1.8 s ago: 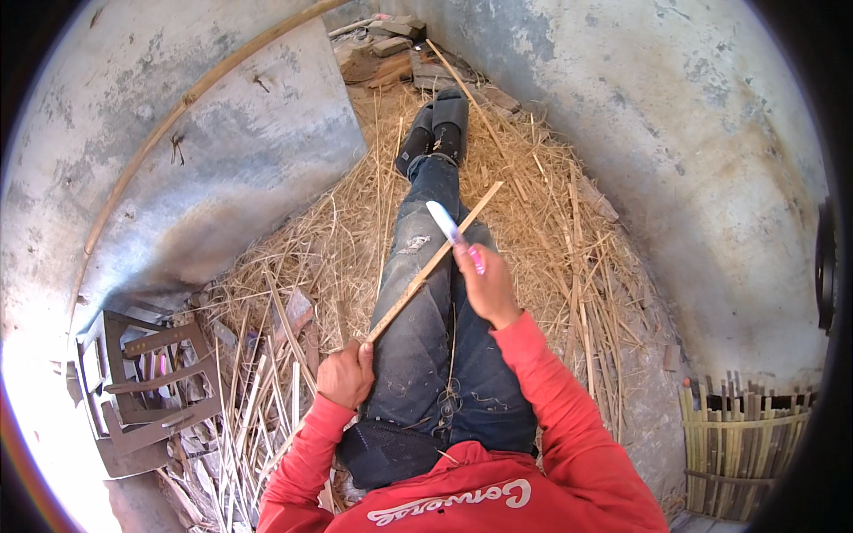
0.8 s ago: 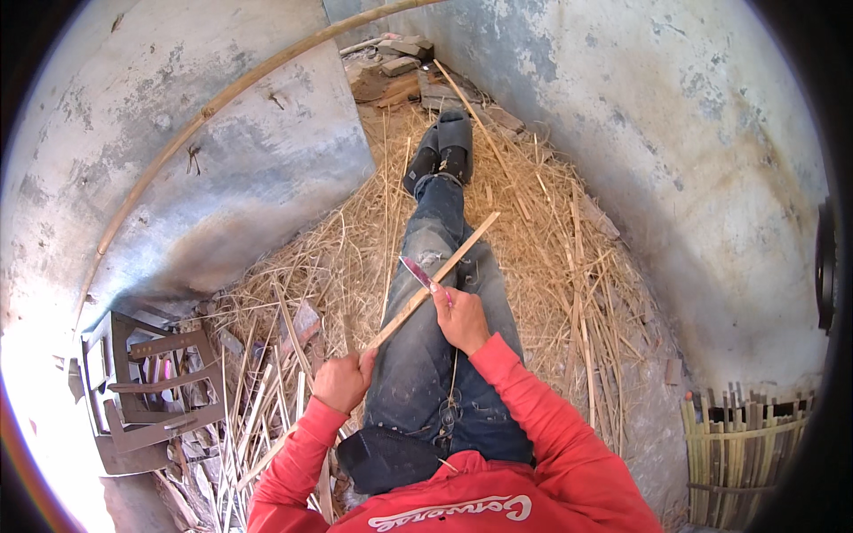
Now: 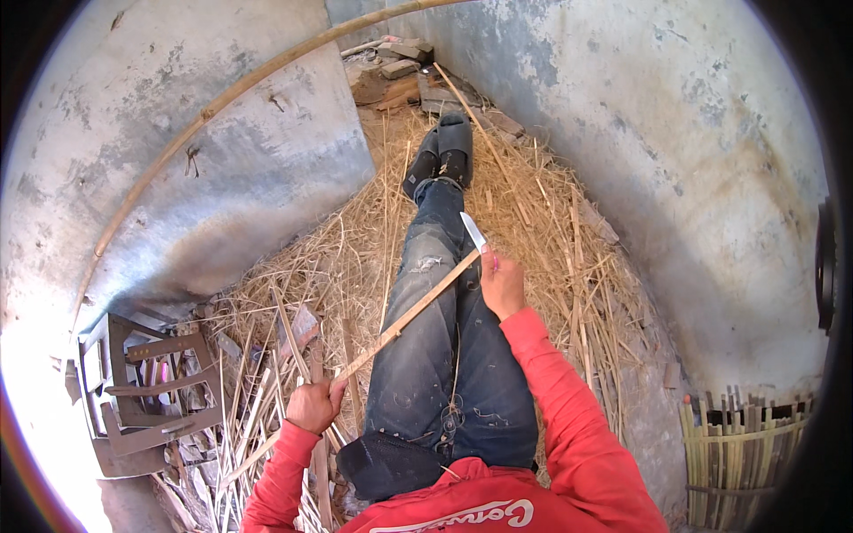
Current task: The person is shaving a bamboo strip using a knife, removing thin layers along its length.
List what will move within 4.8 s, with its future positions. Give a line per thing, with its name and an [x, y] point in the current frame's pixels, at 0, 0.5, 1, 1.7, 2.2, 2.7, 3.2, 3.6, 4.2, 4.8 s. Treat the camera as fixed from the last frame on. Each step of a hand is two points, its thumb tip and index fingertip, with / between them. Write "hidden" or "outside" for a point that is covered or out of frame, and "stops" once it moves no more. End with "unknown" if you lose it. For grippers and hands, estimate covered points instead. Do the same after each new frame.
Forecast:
flat bamboo strip: [367, 354] [407, 321] [413, 316] [398, 277] [419, 298] [430, 275] [453, 299] [411, 296] [386, 335] [398, 341]
knife with pink handle: [481, 244] [432, 287] [482, 253] [507, 252] [522, 209] [517, 203] [581, 191] [488, 225] [406, 305] [423, 316]
left hand: [343, 386]/[327, 395] [380, 354]/[360, 369] [380, 357]/[356, 375] [370, 331]/[354, 352] [388, 347]/[364, 365] [399, 328]/[370, 349] [403, 350]/[372, 367] [400, 329]/[403, 344] [376, 356]/[386, 379] [390, 368]/[405, 394]
right hand: [486, 249]/[487, 263] [440, 291]/[446, 310] [462, 271]/[461, 276] [485, 281]/[489, 275] [505, 233]/[499, 238] [483, 240]/[483, 245] [551, 203]/[527, 195] [487, 249]/[486, 265] [415, 315]/[456, 308] [428, 303]/[460, 298]

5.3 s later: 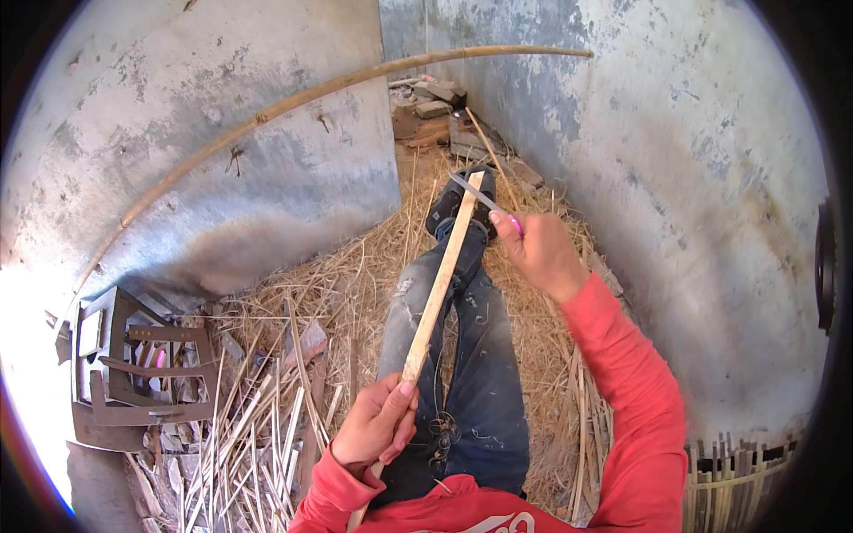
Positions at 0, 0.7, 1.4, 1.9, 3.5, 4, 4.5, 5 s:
flat bamboo strip: [417, 354] [418, 359] [427, 354] [422, 353] [437, 392] [408, 386] [328, 257] [406, 198]
knife with pink handle: [490, 205] [492, 209] [509, 185] [503, 148] [431, 358] [465, 311] [350, 342] [453, 118]
left hand: [402, 378]/[412, 404] [404, 391]/[412, 413] [406, 389]/[416, 420] [396, 376]/[404, 421] [426, 419]/[429, 449] [408, 422]/[413, 442] [329, 279]/[349, 306] [387, 204]/[395, 243]
right hand: [477, 239]/[503, 265] [462, 267]/[494, 285] [473, 210]/[502, 233] [518, 168]/[517, 198] [468, 367]/[485, 378] [451, 377]/[464, 370] [384, 363]/[422, 345] [466, 132]/[470, 138]

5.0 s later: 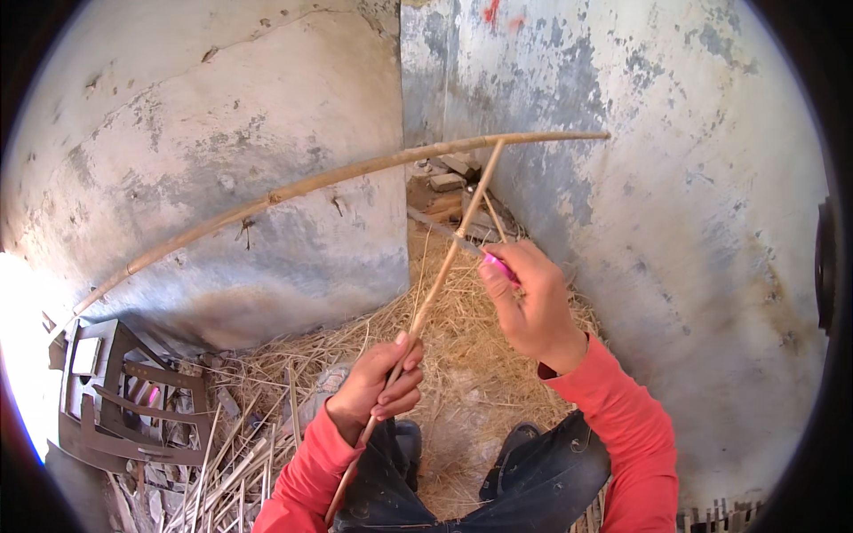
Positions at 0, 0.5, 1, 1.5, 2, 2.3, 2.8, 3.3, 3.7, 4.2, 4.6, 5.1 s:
flat bamboo strip: [418, 324] [428, 323] [459, 347] [453, 346] [449, 351] [451, 343] [461, 352] [461, 350] [453, 348] [470, 356] [468, 354] [492, 350]
knife with pink handle: [473, 249] [523, 283] [534, 244] [469, 297] [457, 331] [471, 315] [480, 316] [481, 321] [515, 286] [512, 284] [507, 282] [528, 292]
left hand: [399, 328]/[404, 367] [413, 328]/[417, 356] [447, 355]/[445, 383] [442, 351]/[440, 382] [439, 351]/[436, 382] [435, 349]/[435, 381] [453, 358]/[453, 384] [451, 359]/[452, 384] [434, 353]/[429, 384] [512, 446]/[512, 430] [509, 455]/[517, 435] [493, 358]/[508, 342]
right hand: [485, 268]/[488, 269] [528, 294]/[533, 306] [538, 255]/[545, 276] [480, 302]/[493, 320] [467, 334]/[478, 350] [481, 321]/[483, 342] [474, 337]/[484, 342] [480, 345]/[482, 347] [495, 305]/[497, 310] [494, 302]/[504, 319] [490, 299]/[499, 316] [517, 304]/[511, 312]

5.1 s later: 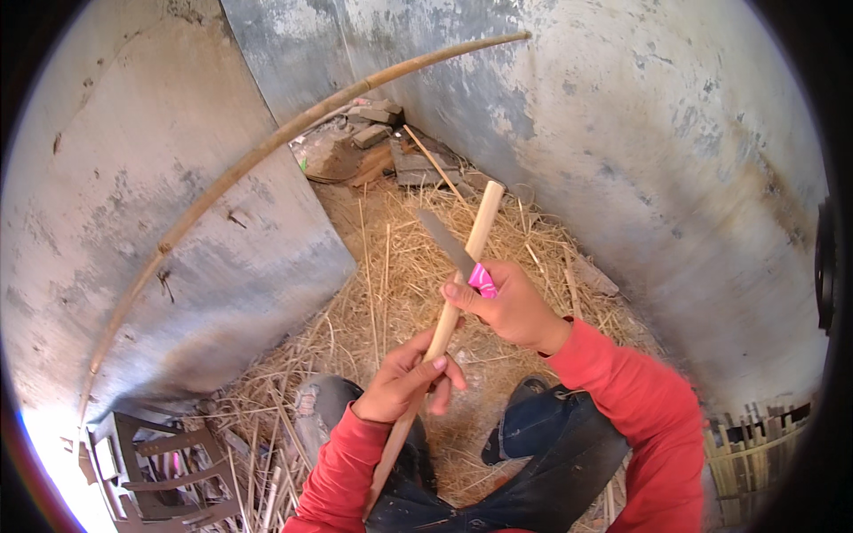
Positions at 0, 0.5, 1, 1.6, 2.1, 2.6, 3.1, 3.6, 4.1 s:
flat bamboo strip: [437, 346] [429, 340] [414, 347] [410, 350] [415, 358] [409, 356] [400, 359] [404, 362] [446, 356]
knife with pink handle: [464, 260] [448, 312] [436, 324] [465, 268] [493, 218] [485, 242] [415, 333] [506, 189] [526, 192]
left hand: [442, 357]/[459, 325] [434, 343]/[437, 320] [421, 359]/[418, 332] [406, 356]/[420, 335] [413, 370]/[421, 346] [402, 359]/[424, 366] [392, 354]/[398, 386] [396, 362]/[394, 397] [430, 365]/[449, 382]
right hand: [451, 283]/[449, 291] [458, 327]/[479, 327] [444, 324]/[476, 332] [469, 281]/[490, 298] [493, 229]/[515, 250] [486, 249]/[504, 269] [420, 345]/[451, 342] [505, 201]/[516, 235] [495, 214]/[491, 241]

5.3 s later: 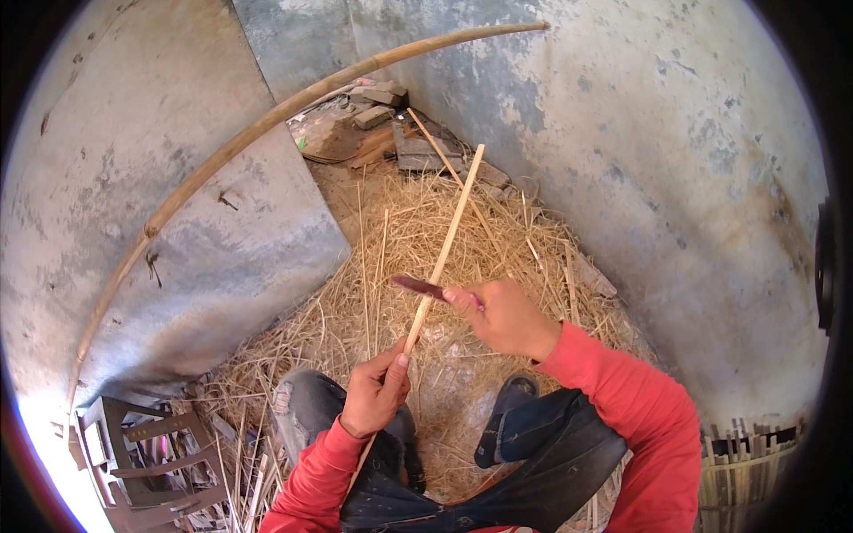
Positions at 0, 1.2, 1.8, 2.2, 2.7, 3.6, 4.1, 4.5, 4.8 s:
flat bamboo strip: [418, 321] [438, 329] [411, 316] [420, 321] [410, 320] [423, 325] [427, 330] stops
knife with pink handle: [441, 293] [506, 187] [434, 279] [453, 270] [453, 277] [466, 277] [451, 294] [502, 223] [516, 205]
left hand: [403, 357]/[413, 341] [420, 367]/[428, 351] [402, 359]/[403, 334] [415, 364]/[407, 338] [406, 357]/[396, 331] [418, 361]/[409, 335] [423, 366]/[414, 345] [423, 367]/[414, 339] [425, 369]/[418, 356]
right hand: [455, 286]/[474, 309] [508, 197]/[517, 239] [444, 282]/[462, 321] [437, 304]/[448, 307] [455, 316]/[462, 321] [463, 296]/[468, 286] [452, 302]/[457, 293] [494, 251]/[498, 253] [523, 225]/[524, 238]

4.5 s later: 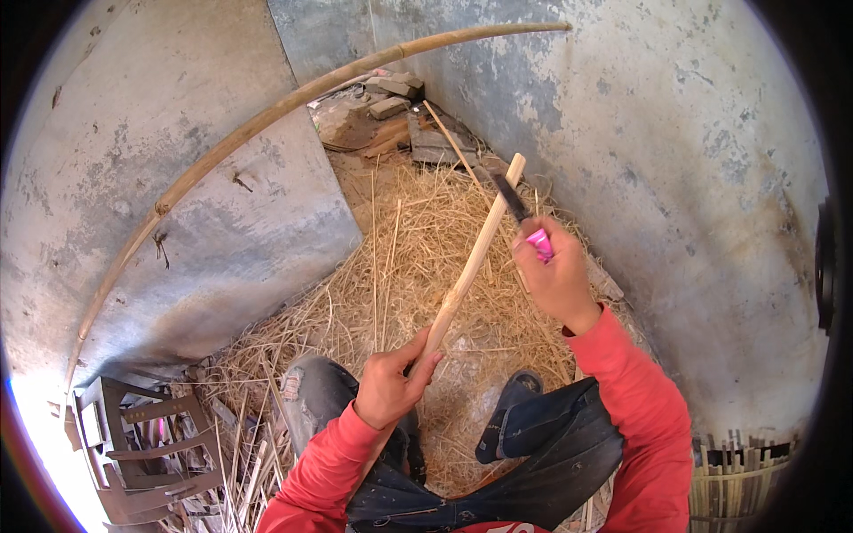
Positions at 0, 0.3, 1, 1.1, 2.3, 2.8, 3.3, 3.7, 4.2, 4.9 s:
flat bamboo strip: [441, 322] [444, 327] [452, 342] [454, 342] [454, 334] [435, 333] [431, 333] [434, 332] [417, 320] [449, 336]
knife with pink handle: [524, 217] [537, 200] [548, 203] [549, 202] [529, 194] [454, 264] [450, 302] [472, 276] [455, 297] [532, 203]
left hand: [436, 357]/[428, 328] [438, 360]/[431, 346] [442, 369]/[434, 365] [443, 371]/[437, 364] [449, 366]/[439, 358] [438, 356]/[424, 347] [432, 356]/[419, 344] [437, 357]/[423, 340] [423, 341]/[408, 326] [446, 366]/[434, 348]
right hand: [515, 244]/[518, 247] [543, 220]/[543, 233] [557, 217]/[545, 183] [558, 216]/[546, 184] [539, 210]/[523, 178] [484, 288]/[459, 256] [460, 312]/[438, 281] [462, 308]/[461, 250] [458, 332]/[440, 272] [536, 216]/[529, 187]

